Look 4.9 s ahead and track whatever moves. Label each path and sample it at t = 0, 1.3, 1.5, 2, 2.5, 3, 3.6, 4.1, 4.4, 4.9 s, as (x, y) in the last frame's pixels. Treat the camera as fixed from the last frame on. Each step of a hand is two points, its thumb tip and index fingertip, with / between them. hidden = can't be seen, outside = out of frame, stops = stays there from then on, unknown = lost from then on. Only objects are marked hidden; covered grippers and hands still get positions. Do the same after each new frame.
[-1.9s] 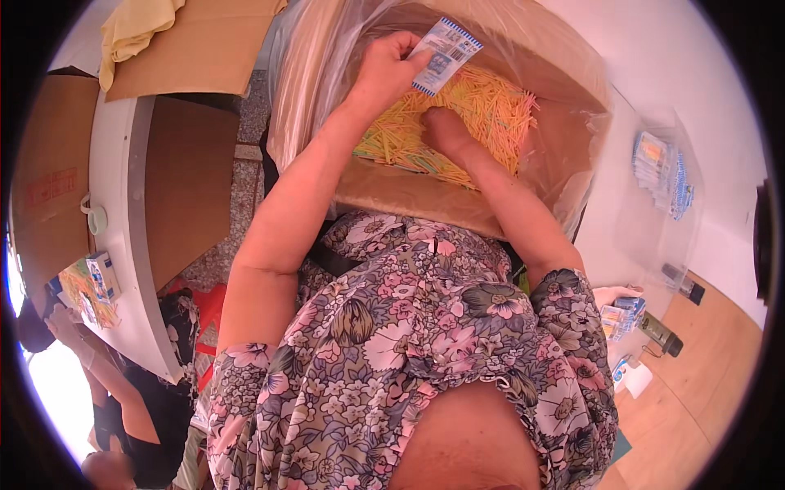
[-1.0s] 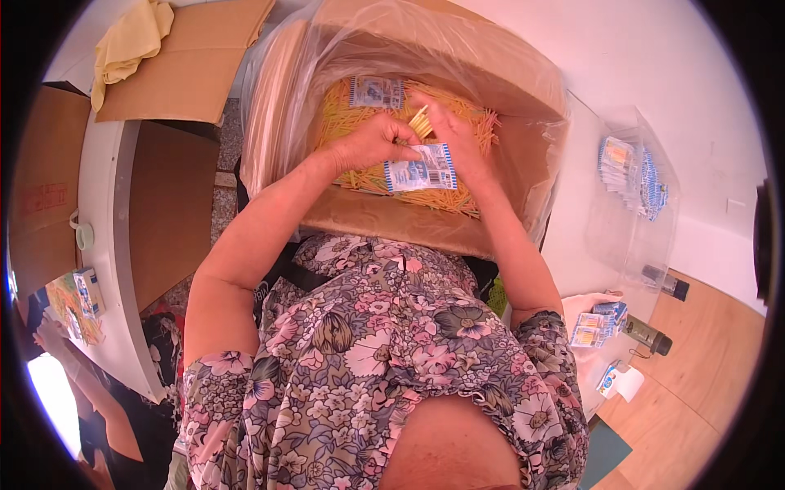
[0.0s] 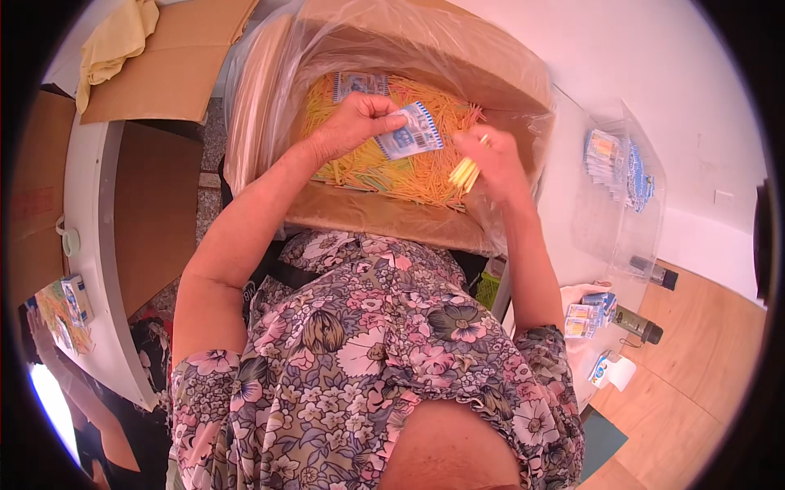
blue and white plastic packet: (408, 131) (460, 163) (598, 272) (591, 291) (586, 305) (581, 316) stops
bundle of colored plastic sticks: (467, 168) (450, 165) (586, 269) hidden hidden hidden hidden hidden hidden hidden
blue and white plastic packet: (361, 86) (361, 86) (361, 86) (375, 91) (367, 91) (408, 116) (393, 77) (387, 72) (382, 65) (370, 66)
bundle of colored plastic sticks: hidden hidden hidden hidden hidden hidden hidden hidden (366, 152) (399, 99)
left hand: (403, 124)/(408, 124) (401, 137)/(401, 139) (381, 126)/(382, 131) (358, 103)/(363, 92) (361, 90)/(368, 68) (407, 121)/(414, 115) (384, 80)/(390, 80) (377, 74)/(383, 80) (374, 67)/(378, 66) (365, 64)/(371, 67)
right hand: (454, 140)/(461, 154) (476, 166)/(481, 153) (600, 272)/(606, 259) (601, 285)/(613, 278) (593, 273)/(599, 266) (428, 120)/(430, 114) (384, 174)/(384, 170) (372, 173)/(372, 167) (368, 166)/(368, 163) (398, 74)/(389, 79)

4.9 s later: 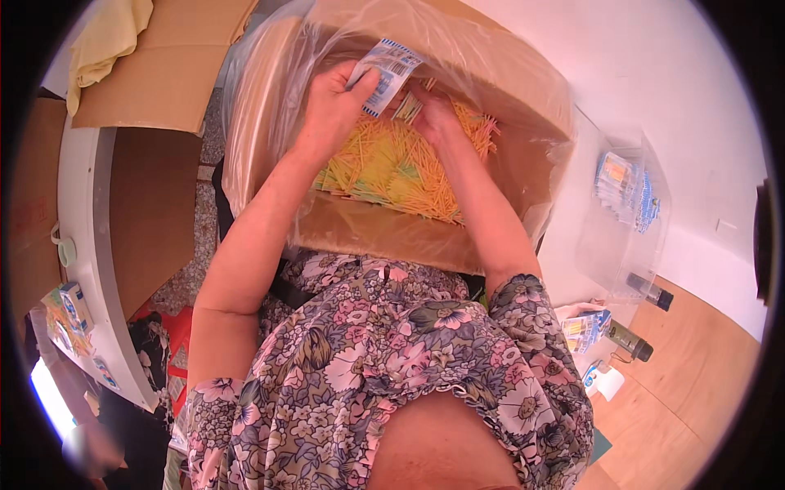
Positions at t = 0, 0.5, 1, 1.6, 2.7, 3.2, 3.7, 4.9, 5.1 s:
blue and white plastic packet: (384, 76) (386, 75) (422, 159) (474, 185) (485, 182) (556, 283) (577, 329) hidden hidden
bundle of colored plastic sticks: (410, 105) (424, 113) (480, 135) (528, 173) (508, 183) hidden hidden hidden hidden
stack of filled packets: (581, 332) (581, 332) (581, 332) (581, 332) (581, 332) (581, 332) (570, 328) (589, 342) (637, 272)
left hand: (377, 73)/(384, 75) (379, 76)/(387, 74) (418, 152)/(423, 149) (467, 192)/(471, 187) (472, 183)/(477, 179) (460, 182)/(458, 176) (508, 244)/(513, 239) (505, 240)/(513, 241) (453, 163)/(456, 161)
right hand: (410, 79)/(400, 82) (411, 77)/(414, 86) (504, 101)/(485, 124) (545, 153)/(526, 164) (550, 182)/(521, 156) (561, 279)/(571, 269) (583, 332)/(599, 338) (594, 342)/(601, 340) (642, 284)/(647, 280)

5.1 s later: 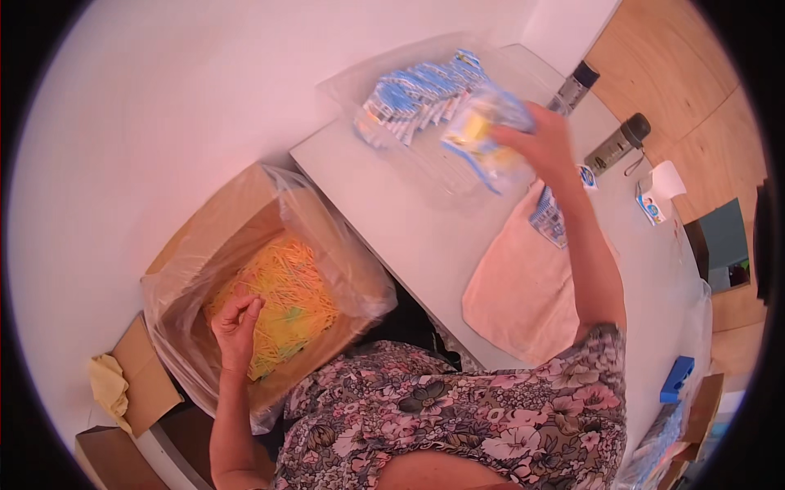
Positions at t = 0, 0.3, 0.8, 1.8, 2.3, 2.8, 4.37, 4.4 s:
stack of filled packets: (487, 135) (376, 98) (386, 118) (378, 119) stops
stack of empty blue and white packets: (551, 218) (551, 218) (551, 218) (551, 218) (558, 221) (438, 342) stops
left hand: (261, 305)/(262, 301) (240, 311)/(243, 308) (231, 312)/(235, 310) (291, 306)/(288, 301) (302, 294)/(302, 288) (408, 348)/(399, 298) (374, 313)/(371, 297) (375, 313)/(373, 300)
right hand: (502, 133)/(510, 119) (376, 102)/(391, 92) (382, 103)/(394, 95) (492, 256)/(495, 247) (567, 238)/(582, 223) (448, 341)/(454, 314) (427, 322)/(439, 295) (428, 321)/(436, 301)

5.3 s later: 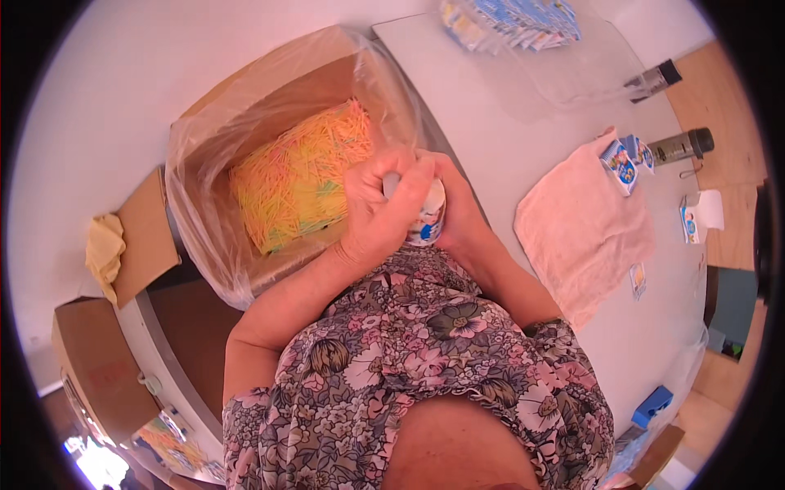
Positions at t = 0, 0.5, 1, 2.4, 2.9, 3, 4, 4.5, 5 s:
stack of empty blue and white packets: (420, 211) (331, 151) (309, 198) (252, 201) (220, 247) (230, 263) (232, 288) (245, 311) (211, 337)
left hand: (423, 159)/(413, 186) (309, 161)/(356, 149) (362, 216)/(356, 166) (264, 190)/(273, 185) (247, 225)/(246, 216) (242, 241)/(242, 231) (247, 269)/(243, 271) (259, 293)/(257, 291) (201, 313)/(198, 314)
right hand: (433, 152)/(413, 157) (383, 137)/(391, 133) (306, 204)/(317, 177) (262, 124)/(292, 160) (206, 194)/(228, 192) (231, 230)/(235, 214) (247, 268)/(238, 259) (263, 299)/(258, 282) (258, 325)/(252, 315)

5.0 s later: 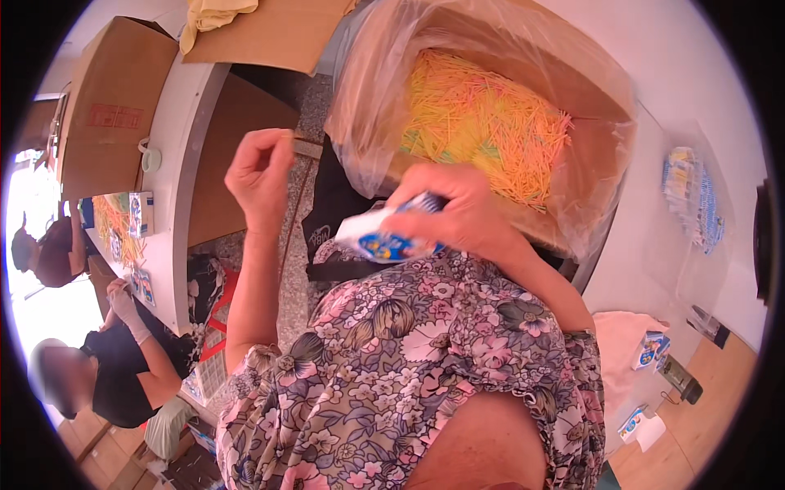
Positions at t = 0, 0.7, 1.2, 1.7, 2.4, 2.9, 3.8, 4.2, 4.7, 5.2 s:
stack of empty blue and white packets: (390, 233) (503, 168) (417, 96) (426, 93) (425, 93) (427, 89) hidden hidden (439, 88) (439, 88)
blue and white plastic packet: hidden hidden hidden hidden hidden (427, 92) (463, 71) (475, 73) (466, 114) (508, 165)
left hand: (296, 147)/(292, 145) (477, 178)/(485, 151) (421, 97)/(424, 82) (422, 93)/(424, 82) (418, 97)/(415, 62) (421, 74)/(422, 62) (456, 65)/(451, 71) (465, 72)/(465, 73) (466, 101)/(465, 106) (506, 153)/(503, 149)
right hand: (393, 235)/(399, 220) (504, 170)/(519, 146) (536, 178)/(549, 162) (529, 181)/(538, 169) (525, 184)/(531, 173) (525, 183)/(531, 175) (463, 150)/(463, 148) (462, 152)/(459, 151) (481, 133)/(482, 133) (508, 115)/(512, 120)

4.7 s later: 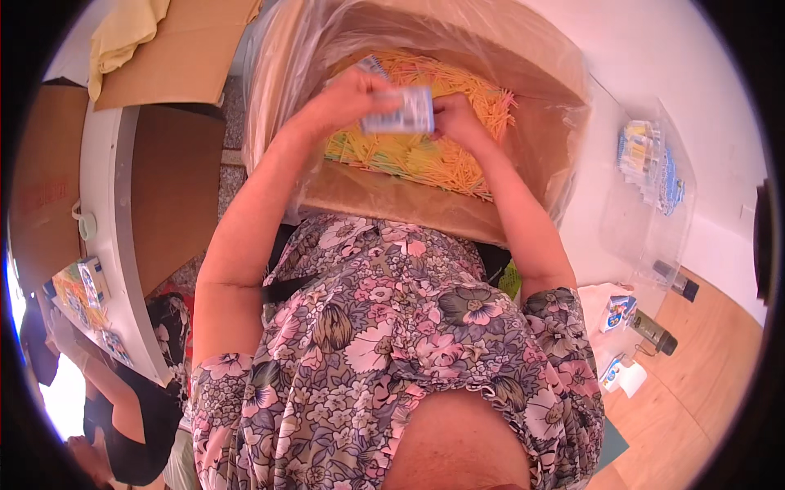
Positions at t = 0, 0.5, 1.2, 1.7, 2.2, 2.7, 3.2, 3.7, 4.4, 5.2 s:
blue and white plastic packet: (399, 111) (449, 166) (452, 135) (458, 145) (563, 247) (618, 317) (615, 316) stops
bundle of colored plastic sticks: hidden (454, 122) (515, 166) (492, 127) (566, 255) hidden hidden hidden hidden hidden
blue and white plastic packet: hidden hidden hidden hidden hidden (362, 91) (358, 92) (400, 83) (382, 129) (444, 148)
bundle of colored plastic sticks: hidden hidden hidden hidden hidden hidden hidden hidden (418, 109) (468, 185)
left hand: (397, 98)/(397, 103) (447, 154)/(443, 149) (443, 140)/(448, 134) (449, 142)/(456, 140) (393, 113)/(390, 103) (352, 90)/(351, 65) (352, 83)/(346, 65) (393, 71)/(391, 64) (387, 116)/(385, 115) (441, 138)/(441, 141)
right hand: (417, 125)/(418, 123) (446, 114)/(451, 117) (510, 128)/(511, 141) (480, 115)/(489, 120) (586, 254)/(595, 240) (627, 313)/(639, 313) (632, 273)/(641, 262) (399, 142)/(398, 144) (409, 124)/(411, 124) (466, 152)/(473, 157)

